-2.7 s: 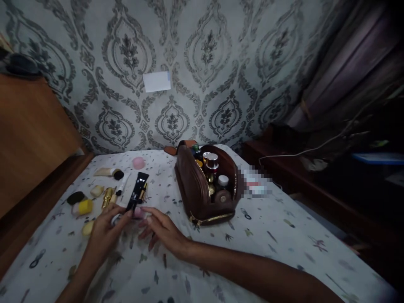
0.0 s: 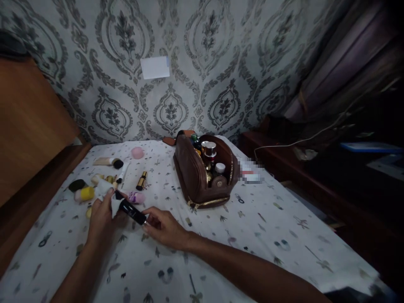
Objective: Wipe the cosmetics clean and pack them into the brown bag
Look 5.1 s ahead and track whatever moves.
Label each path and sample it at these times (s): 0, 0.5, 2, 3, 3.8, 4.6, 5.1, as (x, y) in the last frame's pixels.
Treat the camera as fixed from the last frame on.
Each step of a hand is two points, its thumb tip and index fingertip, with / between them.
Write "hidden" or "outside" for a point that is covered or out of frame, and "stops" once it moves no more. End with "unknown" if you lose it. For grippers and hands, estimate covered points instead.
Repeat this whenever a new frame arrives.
white wipe: (109, 195) (68, 196) (43, 194) (80, 199) hidden (82, 195) (61, 193)
black cosmetic tube: (132, 211) (142, 190) (147, 193) (147, 198) (148, 199) (145, 202) (136, 197)
left hand: (126, 199)/(119, 193) (76, 187)/(71, 184) (55, 191)/(57, 191) (85, 199)/(83, 188) unknown
right hand: (144, 230)/(140, 217) (150, 206)/(150, 200) (151, 203)/(154, 193) (148, 216)/(147, 198) (149, 221)/(145, 210) (146, 196)/(145, 194) (133, 156)/(135, 145)

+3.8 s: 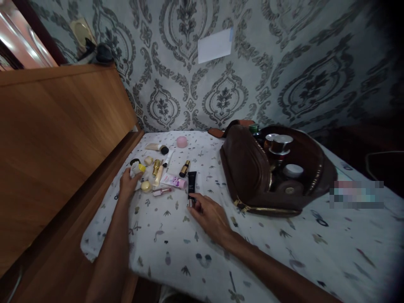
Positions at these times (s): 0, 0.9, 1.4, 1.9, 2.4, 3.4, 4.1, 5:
white wipe: hidden (138, 171) (126, 167) (113, 162) (150, 176) (167, 192) (183, 195) (140, 179)
round pink jar: (182, 142) (182, 142) (179, 142) (179, 140) (168, 178) (176, 203) (184, 208) (177, 208)
right hand: (190, 207)/(187, 196) (191, 183)/(189, 182) (177, 145)/(180, 135) (175, 139)/(180, 135) (175, 171)/(168, 173) (182, 197)/(177, 196) (177, 213)/(185, 187) (175, 218)/(173, 198)

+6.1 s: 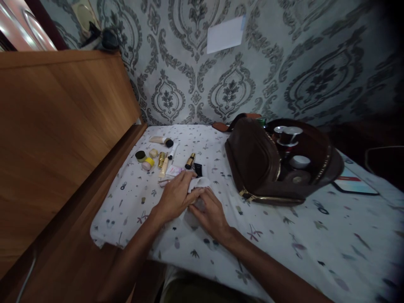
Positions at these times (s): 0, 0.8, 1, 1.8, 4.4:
white wipe: (198, 185) (186, 181) (186, 187) (170, 172) (194, 193)
round pink jar: hidden hidden hidden (187, 197) (208, 183)
small jar with pale yellow lid: hidden (200, 189) (197, 190) (204, 182) (215, 183)
left hand: (199, 185)/(197, 178) (195, 182)/(199, 177) (193, 180)/(197, 175) (178, 171)/(184, 174) (209, 193)/(199, 169)
right hand: (190, 200)/(188, 193) (193, 193)/(197, 182) (193, 195)/(196, 183) (199, 185)/(203, 177) (213, 182)/(201, 179)

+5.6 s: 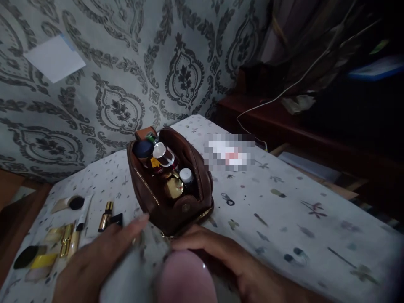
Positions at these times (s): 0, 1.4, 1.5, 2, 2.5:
white wipe: (129, 274) (148, 241) (147, 244) (145, 186) (147, 169)
round pink jar: (186, 280) (209, 201) (190, 196) (151, 165) (157, 185)
brown leather cosmetic bag: (170, 181) (159, 177) (156, 178) (151, 211) (151, 211)
left hand: (128, 262)/(140, 216) (127, 226)/(143, 196) (131, 229)/(144, 197) (138, 194)/(140, 165) (152, 188)/(144, 165)
right hand: outside/(166, 248) (189, 221)/(189, 173) (174, 211)/(176, 169) (140, 197)/(143, 169) (156, 183)/(155, 149)

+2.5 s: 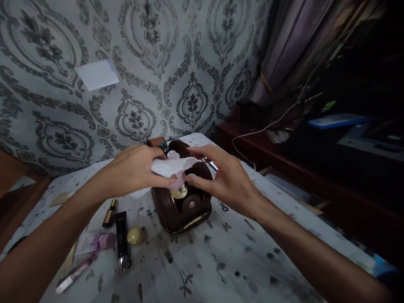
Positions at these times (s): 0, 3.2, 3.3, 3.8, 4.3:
white wipe: (172, 167) (132, 248) (132, 248) (128, 245) (120, 230)
left hand: (179, 179)/(167, 164) (144, 232)/(143, 228) (143, 231)/(143, 228) (139, 231)/(141, 228) (135, 222)/(138, 214)
right hand: (182, 176)/(182, 152) (178, 186)/(172, 186) (178, 184)/(174, 185) (174, 173)/(168, 174) (181, 158)/(177, 152)

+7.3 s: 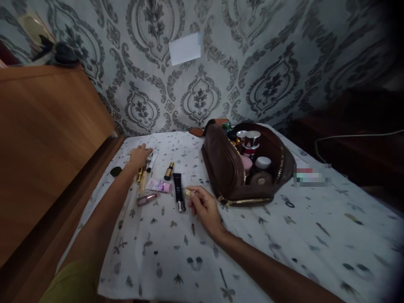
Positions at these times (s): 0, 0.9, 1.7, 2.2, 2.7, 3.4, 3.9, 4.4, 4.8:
white wipe: hidden (167, 207) (163, 222) (159, 238) (193, 197) (225, 187) (248, 179) hidden hidden
small jar with black lid: hidden (179, 194) (176, 206) (174, 210) (216, 201) (243, 177) (280, 184) (279, 184) (266, 188)
left hand: (147, 156)/(153, 151) (183, 204)/(180, 193) (165, 192)/(172, 200) (166, 196)/(170, 224) (202, 175)/(202, 171) unknown
right hand: (191, 191)/(186, 190) (179, 206)/(177, 189) (167, 223)/(169, 201) (169, 225)/(170, 203) (237, 217)/(248, 188) (264, 166)/(261, 145) (282, 176)/(280, 153) (283, 178)/(276, 155) (266, 184)/(270, 179)

